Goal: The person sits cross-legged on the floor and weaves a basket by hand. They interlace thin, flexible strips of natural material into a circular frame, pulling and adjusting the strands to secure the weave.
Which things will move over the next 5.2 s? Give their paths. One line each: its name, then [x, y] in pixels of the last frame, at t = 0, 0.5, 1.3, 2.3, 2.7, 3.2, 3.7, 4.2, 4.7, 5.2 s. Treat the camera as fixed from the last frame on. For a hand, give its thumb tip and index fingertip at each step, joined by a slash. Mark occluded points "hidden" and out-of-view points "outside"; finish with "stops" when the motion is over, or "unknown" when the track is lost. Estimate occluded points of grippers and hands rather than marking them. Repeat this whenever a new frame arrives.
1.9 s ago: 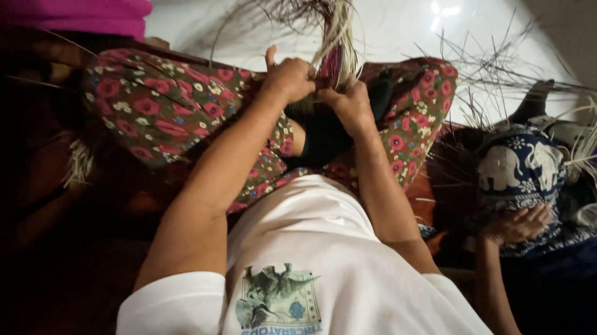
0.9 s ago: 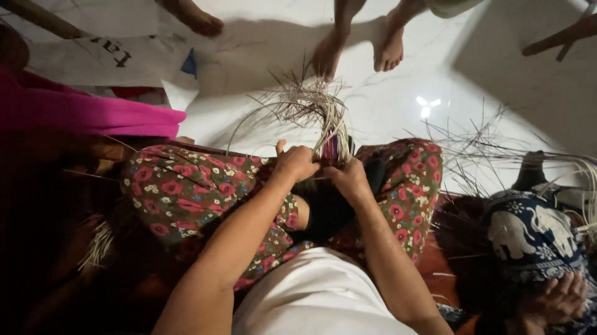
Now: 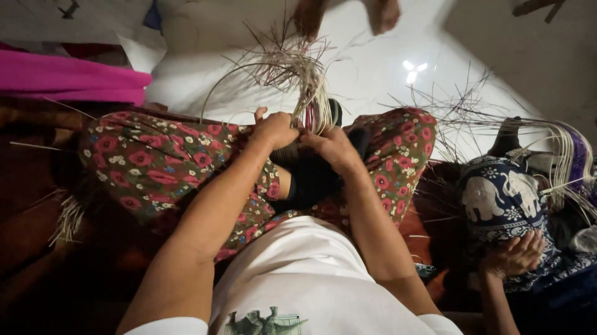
left hand: [298, 127]/[289, 132] [303, 125]/[288, 128] [301, 124]/[292, 111] [304, 126]/[289, 125] [303, 123]/[297, 119] [304, 129]/[297, 129] [300, 126]/[289, 128] [308, 128]/[297, 129] [308, 128]/[292, 130] [310, 129]/[299, 131]
right hand: [298, 132]/[299, 134] [307, 126]/[311, 130] [305, 143]/[311, 146] [310, 126]/[311, 124] [306, 129]/[308, 125] [313, 129]/[314, 129] [307, 132]/[309, 132] [315, 126]/[317, 127] [308, 126]/[312, 124] [316, 132]/[320, 130]

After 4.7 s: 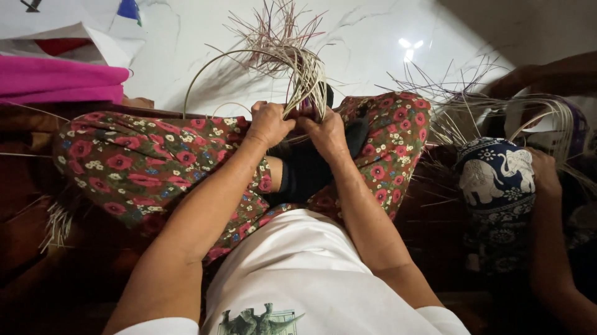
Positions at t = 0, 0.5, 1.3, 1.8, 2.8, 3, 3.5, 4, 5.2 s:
right hand: [297, 119]/[301, 117] [306, 125]/[310, 122] [308, 120]/[311, 121] [310, 126]/[311, 123] [312, 126]/[314, 126] [313, 120]/[314, 122] [312, 131]/[314, 129] [315, 120]/[316, 121] [313, 118]/[318, 121]

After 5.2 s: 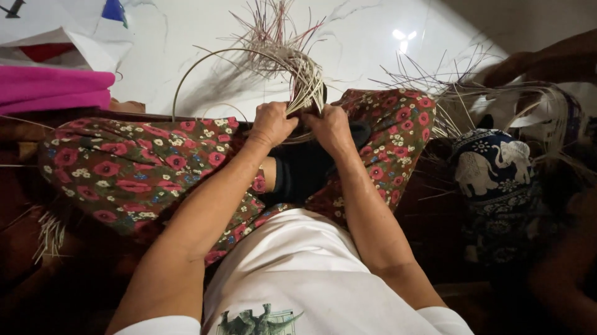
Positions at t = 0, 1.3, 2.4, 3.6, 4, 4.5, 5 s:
right hand: [304, 116]/[310, 119] [307, 116]/[310, 116] [312, 117]/[315, 119] [308, 118]/[311, 116] [315, 128]/[318, 127] [311, 117]/[313, 115] [310, 116]/[314, 117]

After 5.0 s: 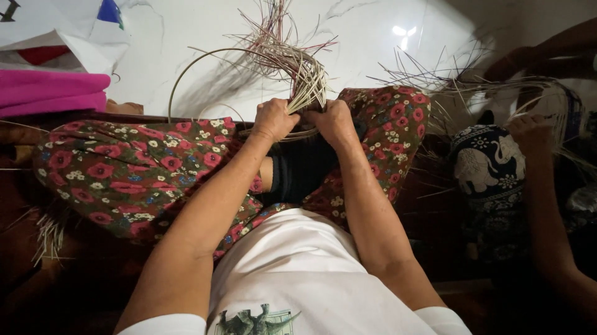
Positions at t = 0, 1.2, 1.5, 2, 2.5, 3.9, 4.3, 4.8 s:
left hand: [299, 116]/[287, 118] [304, 115]/[290, 115] [300, 120]/[293, 115] [303, 117]/[295, 114] [304, 115]/[295, 115] [296, 113]/[289, 120] [304, 115]/[297, 117] [296, 117]/[294, 108]
right hand: [306, 115]/[310, 116] [313, 124]/[319, 125] [316, 118]/[317, 120] [315, 118]/[315, 116] [316, 120]/[323, 122] [310, 113]/[316, 116] [315, 114]/[314, 118] [315, 109]/[313, 111]

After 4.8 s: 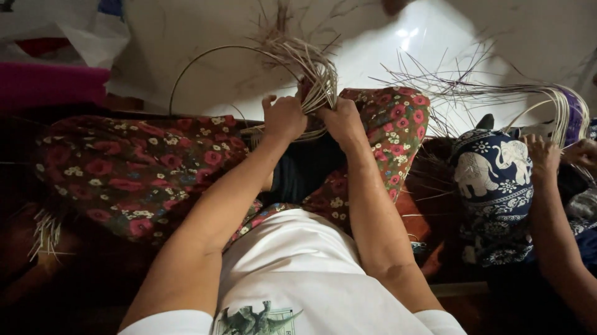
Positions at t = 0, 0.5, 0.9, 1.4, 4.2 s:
partly woven basket of cream and magenta strands: [314, 106] [313, 107] [313, 110] [315, 118] hidden
left hand: [298, 116]/[296, 107] [303, 110]/[304, 112] [315, 112]/[306, 100] [319, 64]/[317, 67] unknown
right hand: [318, 109]/[315, 111] [317, 114]/[311, 111] [316, 119]/[319, 112] [321, 143]/[323, 129] [449, 171]/[465, 172]

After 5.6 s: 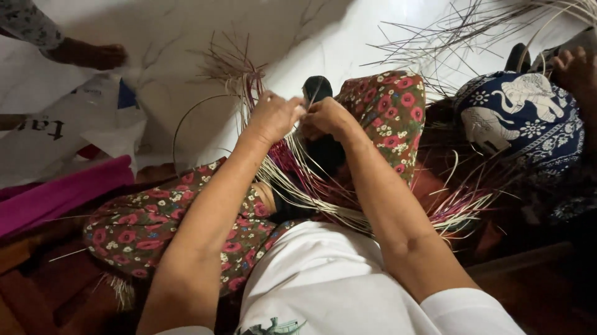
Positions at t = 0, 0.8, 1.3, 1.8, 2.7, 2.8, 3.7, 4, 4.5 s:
partly woven basket of cream and magenta strands: [285, 149] [286, 148] [287, 152] [281, 152] [289, 160] [289, 159] [286, 152] [289, 155] [294, 168]
left hand: [305, 111]/[303, 109] [301, 111]/[286, 113] [292, 128]/[286, 134] [291, 86]/[285, 79] [299, 130]/[287, 134] [298, 131]/[285, 136] [315, 109]/[288, 123] [302, 114]/[291, 115] [354, 119]/[357, 117]
right hand: [298, 119]/[297, 114] [300, 136]/[295, 132] [297, 136]/[294, 131] [299, 117]/[298, 119] [299, 137]/[297, 136] [298, 137]/[297, 136] [299, 124]/[302, 127] [296, 129]/[297, 129] [301, 132]/[301, 123]

